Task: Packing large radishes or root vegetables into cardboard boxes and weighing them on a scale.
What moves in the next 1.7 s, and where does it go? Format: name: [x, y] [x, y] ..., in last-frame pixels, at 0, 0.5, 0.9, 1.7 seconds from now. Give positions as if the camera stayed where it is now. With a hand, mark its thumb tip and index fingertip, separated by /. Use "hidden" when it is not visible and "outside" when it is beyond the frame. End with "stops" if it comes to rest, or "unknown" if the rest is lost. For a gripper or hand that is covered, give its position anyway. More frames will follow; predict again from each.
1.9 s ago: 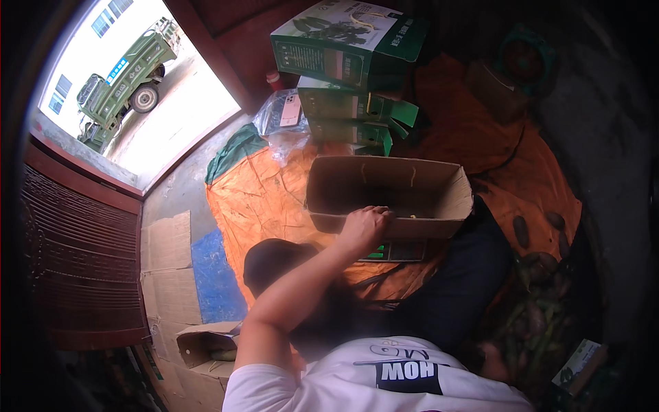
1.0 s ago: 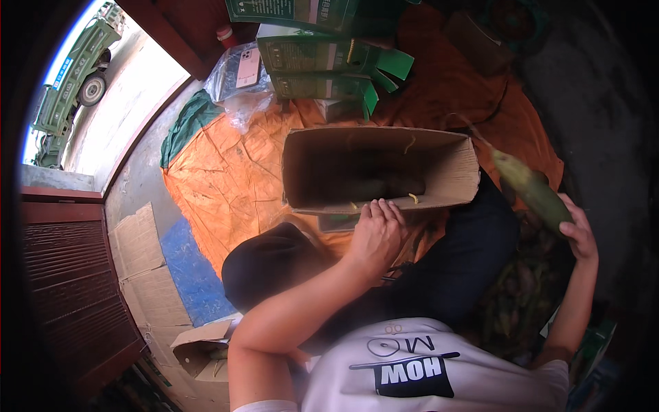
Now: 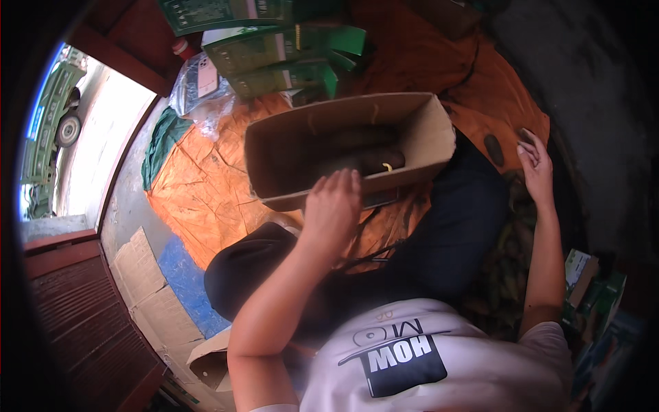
open cardboard box with yellow handles: [348, 149] [370, 147] stops
left hand: [348, 195]/[353, 169] [348, 181]/[351, 154] [346, 167]/[346, 150] [331, 177]/[332, 162]
right hand: [520, 147]/[523, 131] [544, 225]/[521, 220] [528, 252]/[518, 253] [492, 290]/[501, 287]

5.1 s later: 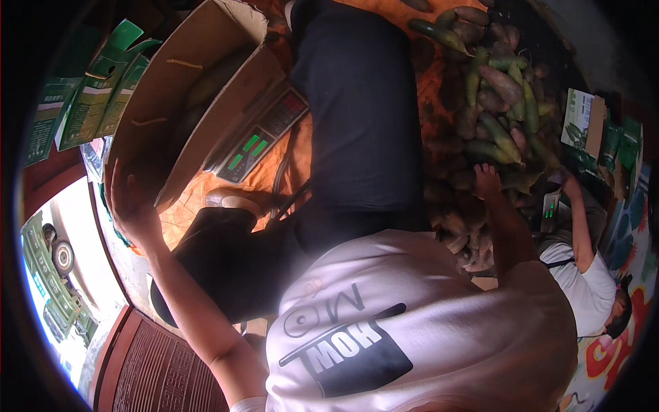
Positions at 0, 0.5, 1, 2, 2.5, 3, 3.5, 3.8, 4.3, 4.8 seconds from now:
round brown radish: hidden hidden [490, 124] [208, 99] [236, 82] stops
left hand: [129, 176]/[119, 158] [126, 179]/[116, 161] [144, 181]/[136, 164] [174, 192]/[175, 181] [171, 191]/[170, 172] [151, 178]/[148, 159] [149, 177]/[148, 160] [146, 178]/[146, 162] [144, 181]/[140, 166] [159, 135]/[155, 116]
right hand: [475, 192]/[477, 165] [474, 195]/[473, 166] [498, 142]/[497, 111] [183, 110]/[148, 77] unknown

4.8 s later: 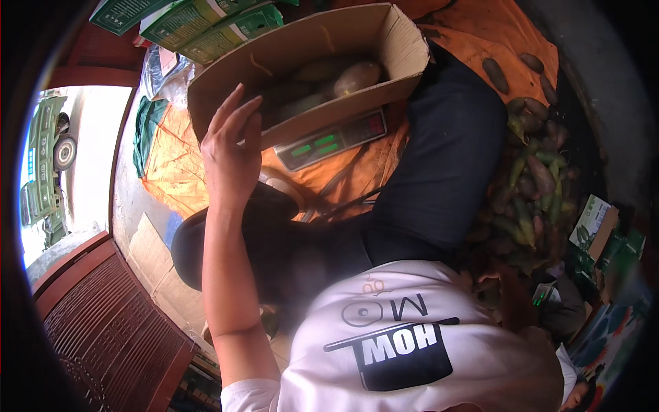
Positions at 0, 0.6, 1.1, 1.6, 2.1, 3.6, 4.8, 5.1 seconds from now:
open cardboard box with yellow handles: [309, 77] [309, 77] [309, 77] [235, 122] [236, 124] [265, 109] stops
long reddish-brown radish: hidden [522, 167] [414, 1] [260, 119] [265, 113] stops
left hand: [251, 124]/[254, 106] [218, 164]/[216, 146] [247, 188]/[244, 162] [245, 189]/[240, 161] [241, 183]/[240, 162] [204, 164]/[200, 142] [201, 171]/[200, 149] [188, 163]/[184, 141]
right hand: [364, 162]/[392, 143] [527, 175]/[528, 159] [442, 26]/outside [267, 123]/[253, 102] [261, 94]/[233, 77] [462, 146]/[457, 146] [459, 179]/[466, 164] [484, 146]/[490, 131]

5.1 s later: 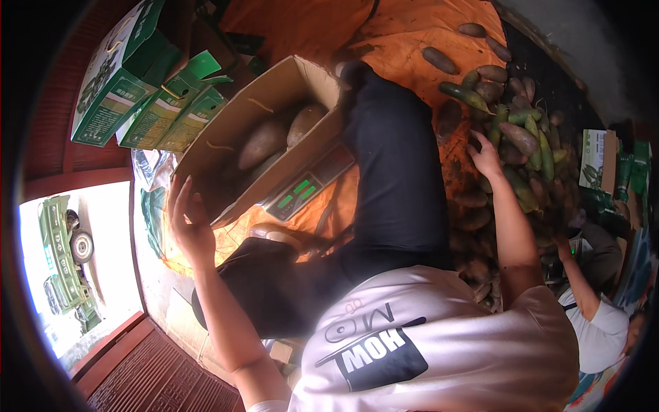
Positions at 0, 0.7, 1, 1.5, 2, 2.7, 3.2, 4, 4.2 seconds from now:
thick green radish: [521, 191] [521, 191] [512, 180] [509, 182] [509, 189] [510, 183] [510, 183] hidden hidden
left hand: [195, 196]/[190, 177] [158, 242]/[153, 231] [161, 241]/[156, 230] [157, 245]/[153, 234] [160, 241]/[155, 231] [159, 247]/[154, 236] [159, 243]/[155, 232] [161, 241]/[155, 230] [164, 235]/[158, 223]
right hand: [470, 146]/[474, 130] [523, 204]/[534, 187] [527, 199]/[533, 184] [522, 200]/[529, 194] [519, 203]/[526, 196] [519, 202]/[529, 191] [509, 204]/[519, 188] [519, 197]/[520, 182] [523, 196]/[524, 182]

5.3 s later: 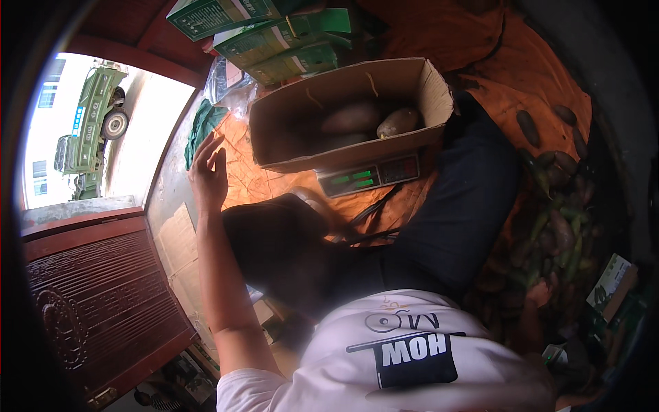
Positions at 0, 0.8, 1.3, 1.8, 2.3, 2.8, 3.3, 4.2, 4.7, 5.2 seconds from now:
open cardboard box with yellow handles: [350, 115] [339, 114] [338, 125] [189, 217] [211, 296] [187, 293] stops
green and white printed box: [227, 13] [227, 13] [227, 13] [227, 13] [227, 13] [227, 13] [227, 13] outside [262, 81] [320, 102]
left hand: [220, 148]/[221, 135] [274, 98]/[277, 85] [267, 108]/[271, 108] [169, 228]/[168, 229] [178, 301]/[181, 302] [168, 207]/[163, 197] [212, 69]/[204, 44] [173, 111]/[158, 96] [163, 154]/[161, 143] [198, 126]/[224, 107]
right hand: [541, 279]/[544, 273] [445, 118]/[430, 82] [417, 133]/[418, 130] [227, 190]/[230, 189] [230, 299]/[230, 297] [231, 181]/[220, 174] outside outside [286, 14]/[247, 13] [386, 59]/[340, 60]

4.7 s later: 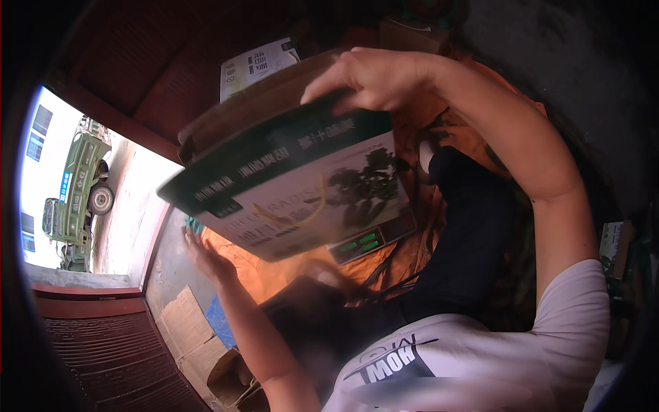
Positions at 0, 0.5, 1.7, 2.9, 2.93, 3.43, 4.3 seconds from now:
green and white printed box: [299, 165] [347, 180] [355, 178] [355, 178] [355, 178] [355, 178] [337, 183]
thick green radish: hidden hidden hidden [527, 270] [527, 270] [533, 264] [358, 167]
left hand: [191, 233]/[186, 222] [233, 206]/[253, 189] [207, 215]/[202, 203] [269, 273]/[266, 255] [270, 275]/[266, 257] [240, 264]/[232, 251] [301, 188]/[249, 155]
right hand: [338, 112]/[304, 107] [407, 144]/[379, 149] [532, 234]/[532, 228] [518, 282]/[531, 280] [517, 283]/[531, 281] [511, 284]/[526, 284] [398, 175]/[371, 142]

